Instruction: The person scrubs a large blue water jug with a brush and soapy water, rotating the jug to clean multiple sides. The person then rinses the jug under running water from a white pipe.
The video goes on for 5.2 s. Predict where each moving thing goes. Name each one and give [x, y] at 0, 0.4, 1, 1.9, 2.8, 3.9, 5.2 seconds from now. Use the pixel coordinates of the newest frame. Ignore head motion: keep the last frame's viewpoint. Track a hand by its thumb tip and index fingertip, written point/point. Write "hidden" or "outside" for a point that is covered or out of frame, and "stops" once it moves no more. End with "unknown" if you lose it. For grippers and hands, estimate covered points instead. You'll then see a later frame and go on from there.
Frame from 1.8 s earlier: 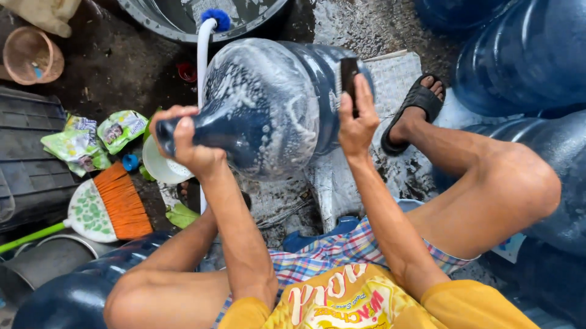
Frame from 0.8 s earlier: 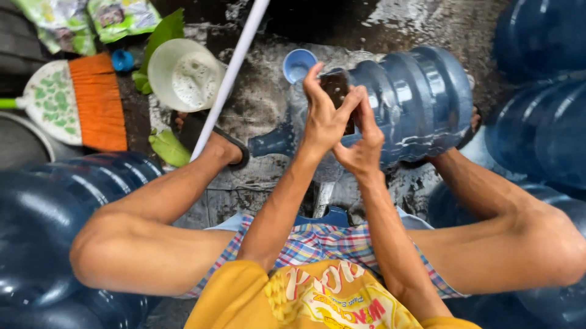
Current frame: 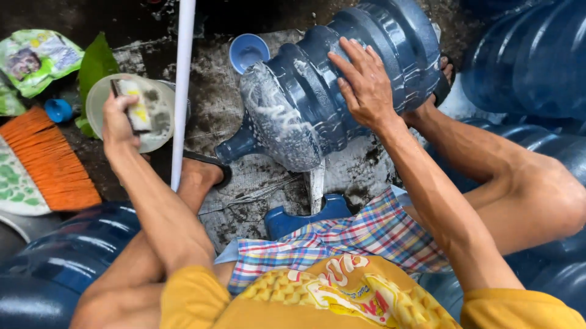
large blue water jug: [337, 84] [342, 75] [340, 66] [334, 67] [344, 87] [346, 99] [347, 102]
dark hand scrub brush: [131, 105] [322, 115] [322, 101] [329, 122] hidden hidden hidden
left hand: [144, 98]/[139, 75] [328, 106]/[349, 88] [326, 104]/[337, 75] [334, 114]/[343, 107] [333, 141]/[322, 111] [327, 66]/[308, 37] [350, 65]/[327, 38]
right hand: [341, 76]/[333, 52] [356, 54]/[352, 30] [357, 50]/[350, 28] [350, 47]/[349, 22] [347, 78]/[359, 61] [355, 113]/[365, 86] [360, 123]/[370, 91]

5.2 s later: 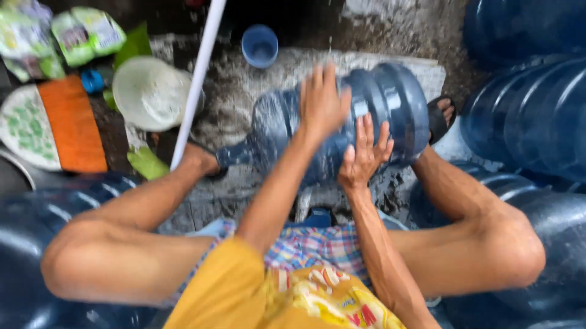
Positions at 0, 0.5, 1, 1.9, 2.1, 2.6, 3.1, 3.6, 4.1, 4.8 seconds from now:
large blue water jug: [337, 124] [339, 120] [337, 118] [334, 122] [332, 124] [321, 76] [316, 65] [317, 65] [319, 62] [319, 57]
left hand: [346, 94]/[330, 67] [345, 131]/[340, 93] [338, 120]/[333, 82] [313, 117]/[300, 86] [302, 78]/[290, 56] [307, 107]/[296, 72] [263, 63]/[267, 33] [243, 111]/[227, 85] [230, 133]/[228, 101] [241, 132]/[235, 107]
right hand: [345, 145]/[359, 118] [350, 145]/[360, 119] [347, 131]/[359, 109] [343, 122]/[356, 102] [339, 112]/[351, 92] [316, 38]/[311, 26] [257, 91]/[271, 52] [280, 90]/[284, 61] [283, 93]/[286, 67] [279, 95]/[286, 67]

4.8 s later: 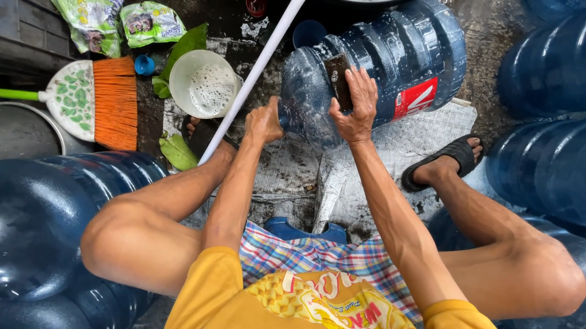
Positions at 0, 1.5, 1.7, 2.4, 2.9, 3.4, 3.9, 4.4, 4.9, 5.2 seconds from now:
large blue water jug: [368, 73] [371, 78] [375, 83] [375, 85] [375, 87] [377, 91] [377, 89] [376, 88] [344, 119] [370, 106]
dark hand scrub brush: [340, 80] [367, 94] [351, 49] [371, 122] [399, 131] [403, 66] [399, 105] [417, 121] [389, 122] [396, 103]
left hand: [280, 131]/[277, 107] [277, 134]/[276, 111] [276, 135]/[278, 115] [278, 138]/[278, 115] [277, 136]/[277, 112] [275, 124]/[277, 110] [276, 129]/[279, 107] [280, 135]/[279, 112] [253, 134]/[265, 97] [290, 92]/[280, 63]
right hand: [332, 98]/[347, 72] [358, 106]/[378, 85] [347, 64]/[357, 39] [358, 134]/[381, 117] [384, 141]/[407, 128] [395, 86]/[419, 60] [387, 117]/[412, 101] [403, 128]/[429, 117] [390, 136]/[404, 122] [395, 117]/[409, 109]

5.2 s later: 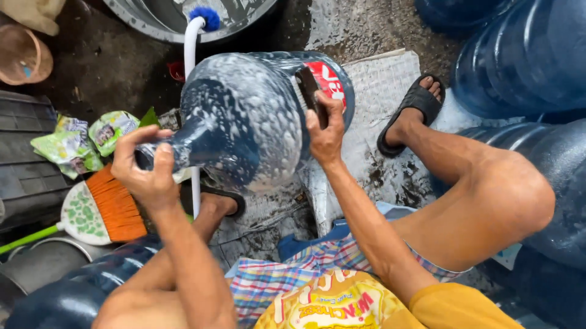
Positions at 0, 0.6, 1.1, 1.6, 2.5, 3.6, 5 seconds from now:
large blue water jug: [258, 119] [252, 111] [260, 122] [259, 133] [260, 129] [248, 122] [252, 132]
dark hand scrub brush: [309, 94] [319, 89] [304, 102] [286, 105] [297, 99] [310, 106] [272, 81]
left hand: [173, 148]/[158, 129] [154, 154]/[143, 135] [165, 167]/[161, 143] [171, 176]/[154, 159] [180, 172]/[163, 152] [160, 159]/[142, 154] [161, 170]/[143, 159]
right hand: [315, 106]/[324, 93] [311, 103]/[319, 89] [312, 111]/[317, 91] [291, 109]/[292, 90] [299, 114]/[303, 95] [304, 126]/[315, 107] [279, 95]/[279, 72]

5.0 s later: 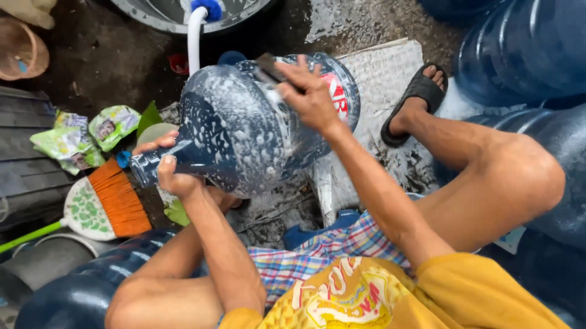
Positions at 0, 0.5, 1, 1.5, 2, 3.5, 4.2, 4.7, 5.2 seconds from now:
large blue water jug: [258, 123] [254, 116] [241, 113] [246, 119] [239, 106] [304, 91] [326, 85] [328, 84] [328, 78]
dark hand scrub brush: [277, 73] [310, 90] [293, 101] [287, 107] [328, 94] [192, 137] [296, 97] [273, 111] [274, 124]
left hand: [170, 162]/[152, 151] [166, 157]/[157, 148] [159, 160]/[153, 156] [171, 154]/[167, 152] [191, 109]/[171, 118] [201, 141]/[182, 140] [304, 100]/[273, 84] [280, 115]/[259, 102] [285, 114]/[277, 111]
right hand: [284, 87]/[283, 64] [306, 110]/[315, 90] [290, 116]/[296, 95] [294, 115]/[295, 93] [328, 99]/[335, 82] [367, 18]/[375, 17] [418, 24]/[416, 22] [431, 40]/[432, 41] [432, 35]/[438, 40]

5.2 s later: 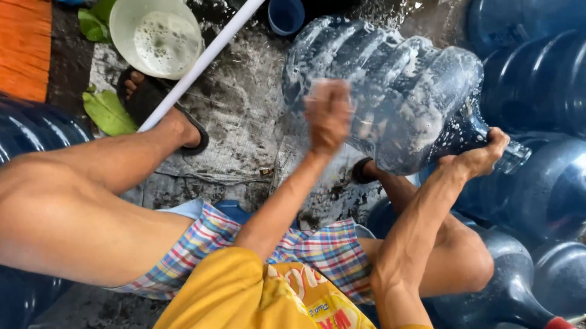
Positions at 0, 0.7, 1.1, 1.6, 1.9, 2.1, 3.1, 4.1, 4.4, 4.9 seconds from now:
large blue water jug: [389, 96] [383, 101] [372, 104] [359, 119] [357, 117] [352, 130] [361, 123] [359, 134] [358, 136] [364, 139]
dark hand scrub brush: [328, 99] [369, 81] [324, 70] [275, 50] [266, 64] [256, 73] [318, 76] [318, 85] [331, 93] [260, 104]
left hand: [347, 97]/[340, 89] [360, 88]/[368, 62] [330, 77]/[330, 48] [283, 58]/[284, 35] [269, 74]/[257, 48] [262, 73]/[256, 64] [328, 75]/[329, 53] [338, 78]/[341, 59] [334, 90]/[342, 69] [274, 100]/[261, 86]
right hand: [494, 129]/[494, 135] [482, 141]/[485, 137] [472, 148]/[485, 142] [457, 163]/[468, 145] [471, 139]/[476, 133] [475, 158]/[483, 150] [486, 174]/[490, 153] [474, 177]/[490, 165] [475, 172]/[486, 156] [491, 157]/[492, 161]

